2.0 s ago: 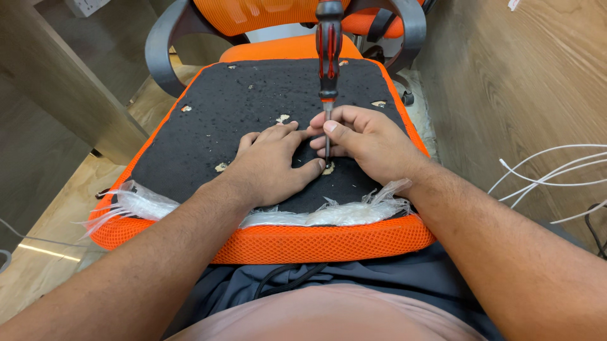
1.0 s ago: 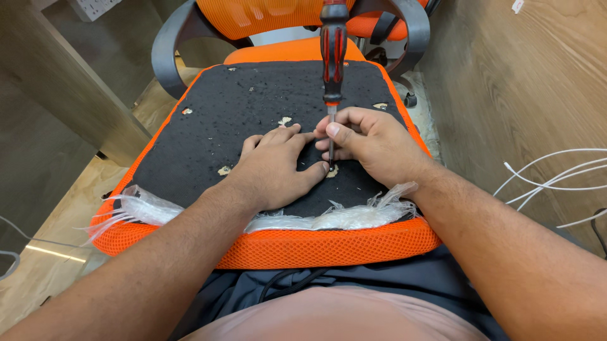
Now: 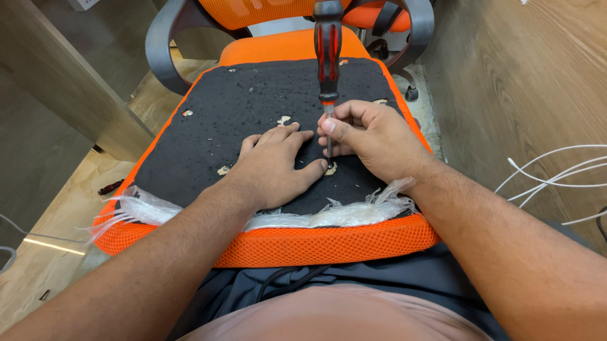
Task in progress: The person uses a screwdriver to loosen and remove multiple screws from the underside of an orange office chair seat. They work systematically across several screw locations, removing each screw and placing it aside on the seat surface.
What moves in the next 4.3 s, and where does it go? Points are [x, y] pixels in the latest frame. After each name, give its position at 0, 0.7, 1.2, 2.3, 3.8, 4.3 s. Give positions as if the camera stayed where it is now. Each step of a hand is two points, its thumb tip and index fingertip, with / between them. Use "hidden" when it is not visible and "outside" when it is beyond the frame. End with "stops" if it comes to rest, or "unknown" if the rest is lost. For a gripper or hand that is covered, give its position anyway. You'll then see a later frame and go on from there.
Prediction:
red and black screwdriver: [328, 85] [343, 85] [343, 86] [337, 85] [324, 92] [335, 88]
right hand: [330, 123]/[322, 125] [326, 129]/[325, 131] [329, 128]/[327, 131] [327, 127]/[320, 127] [322, 134]/[321, 133] [323, 131]/[319, 129]

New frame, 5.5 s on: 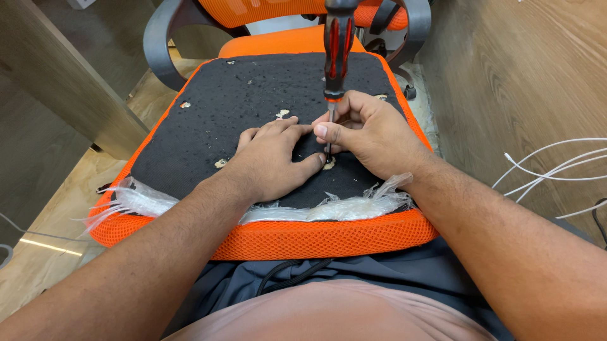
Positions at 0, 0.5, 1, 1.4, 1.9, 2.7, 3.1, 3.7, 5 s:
red and black screwdriver: [335, 81] [334, 81] [337, 80] [333, 77] [330, 77] [343, 80] [344, 79] [349, 80] [277, 76]
left hand: [319, 161]/[307, 128] [320, 159]/[308, 127] [320, 160]/[309, 128] [320, 161]/[308, 128] [320, 159]/[307, 128] [320, 161]/[305, 129] [320, 162]/[308, 129] [240, 140]/[219, 121] [241, 157]/[250, 151]
right hand: [322, 127]/[324, 123] [326, 123]/[316, 124] [329, 121]/[317, 121] [329, 120]/[317, 121] [325, 121]/[324, 125] [330, 117]/[322, 117] [334, 115]/[323, 116] [333, 115]/[330, 117] [282, 112]/[274, 113]

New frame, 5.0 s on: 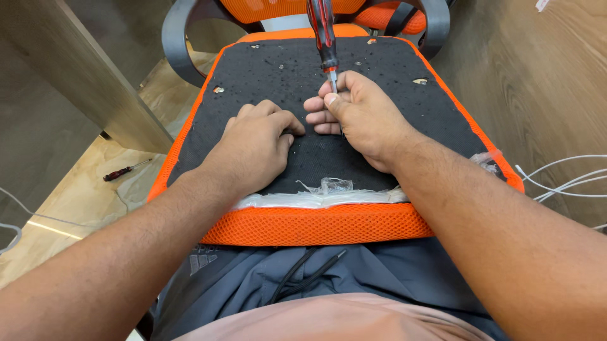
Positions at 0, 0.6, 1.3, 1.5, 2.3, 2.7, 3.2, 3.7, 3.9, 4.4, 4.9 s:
red and black screwdriver: [328, 57] [322, 62] [362, 69] [378, 65] [387, 62] [396, 61] [423, 64] [434, 73] [419, 86] [418, 90] [442, 64]
orange chair seat with black underside: [324, 131] [337, 131] [332, 131] [334, 131] [332, 137] [336, 131] [331, 129] stops
left hand: [289, 142]/[296, 136] [284, 149]/[276, 151] [307, 125]/[294, 96] [307, 122]/[293, 95] [312, 129]/[296, 101] [333, 142]/[322, 110] [376, 151]/[378, 129] [395, 160]/[394, 143] [399, 152]/[393, 146] [397, 147]/[393, 145] [402, 153]/[397, 141]
right hand: [331, 95]/[322, 96] [319, 101]/[320, 95] [344, 97]/[337, 92] [356, 86]/[350, 84] [365, 76]/[358, 80] [369, 78]/[364, 82] [399, 84]/[396, 85] [427, 68]/[424, 71] [426, 72]/[419, 73] [426, 76]/[419, 77] [416, 78]/[414, 80]

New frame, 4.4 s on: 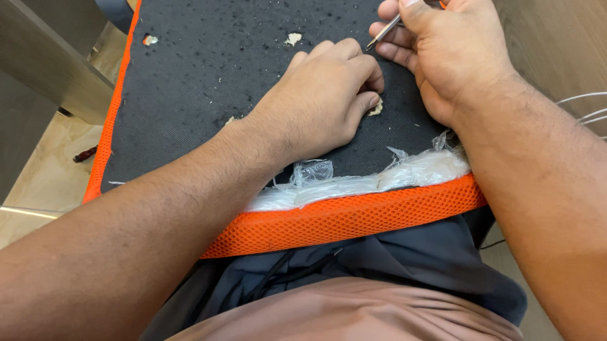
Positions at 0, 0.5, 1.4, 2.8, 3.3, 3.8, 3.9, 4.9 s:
red and black screwdriver: [398, 18] outside outside outside outside outside outside outside
orange chair seat with black underside: [289, 87] [289, 87] [289, 87] [289, 87] [299, 74] [297, 77] [298, 78] [302, 74]
left hand: [374, 100]/[370, 96] [380, 107]/[374, 92] [377, 107]/[360, 98] [361, 96]/[336, 91] [320, 79]/[317, 51] [302, 69]/[284, 31] [275, 63]/[252, 27] [197, 46]/[135, 32]
right hand: outside [395, 2]/[393, 4] [394, 5]/[392, 6] [400, 8]/[397, 7] outside outside outside [322, 6]/[320, 6]

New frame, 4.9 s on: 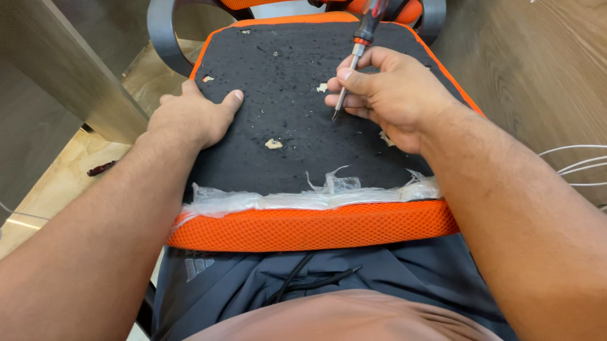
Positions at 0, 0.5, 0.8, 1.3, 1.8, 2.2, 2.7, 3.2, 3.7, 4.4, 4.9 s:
red and black screwdriver: [361, 42] [256, 19] [233, 32] [250, 55] [255, 60] [273, 42] [270, 43] [258, 35] [258, 47] [250, 60] [239, 60]
orange chair seat with black underside: [322, 123] [333, 139] [337, 132] [330, 141] [317, 143] [306, 137] [303, 134] [312, 124] [316, 119] [301, 124] [293, 122]
left hand: [239, 96]/[189, 83] [242, 149]/[181, 118] [210, 130]/[186, 116] [205, 99]/[199, 78] [208, 112]/[195, 89] [203, 120]/[182, 107] [140, 85]/[96, 71] [170, 132]/[93, 127] [244, 160]/[200, 115] [267, 179]/[236, 127] [263, 175]/[238, 142]
right hand: [346, 73]/[344, 73] [248, 51]/[245, 54] [222, 67]/[224, 64] [229, 93]/[231, 87] [249, 105]/[245, 103] [261, 80]/[262, 81] [260, 86]/[259, 87] [260, 81]/[263, 81] [246, 92]/[243, 91] [245, 109]/[237, 105] [247, 123]/[247, 123]

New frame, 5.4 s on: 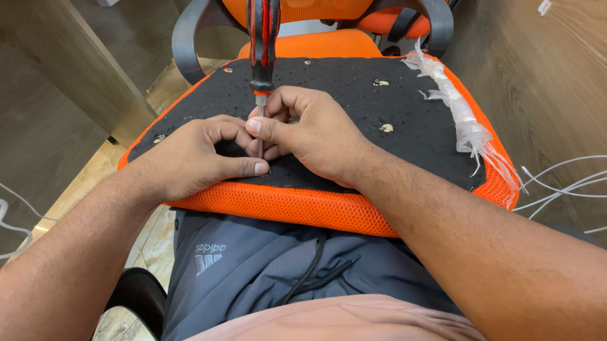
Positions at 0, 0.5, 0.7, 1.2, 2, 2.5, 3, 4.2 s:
red and black screwdriver: [262, 81] [258, 79] [258, 81] [257, 72] [267, 75] [258, 77] [255, 74] [244, 75]
left hand: [264, 170]/[256, 159] [262, 173]/[257, 164] [260, 172]/[256, 163] [264, 167]/[266, 157] [264, 154]/[266, 152] [259, 169]/[256, 164] [263, 168]/[256, 164] [261, 162]/[265, 155]
right hand: [253, 122]/[262, 127] [250, 125]/[261, 126] [242, 130]/[262, 129] [259, 114]/[248, 128] [258, 112]/[249, 121] [250, 127]/[257, 129] [252, 124]/[254, 128] [254, 120]/[247, 128]

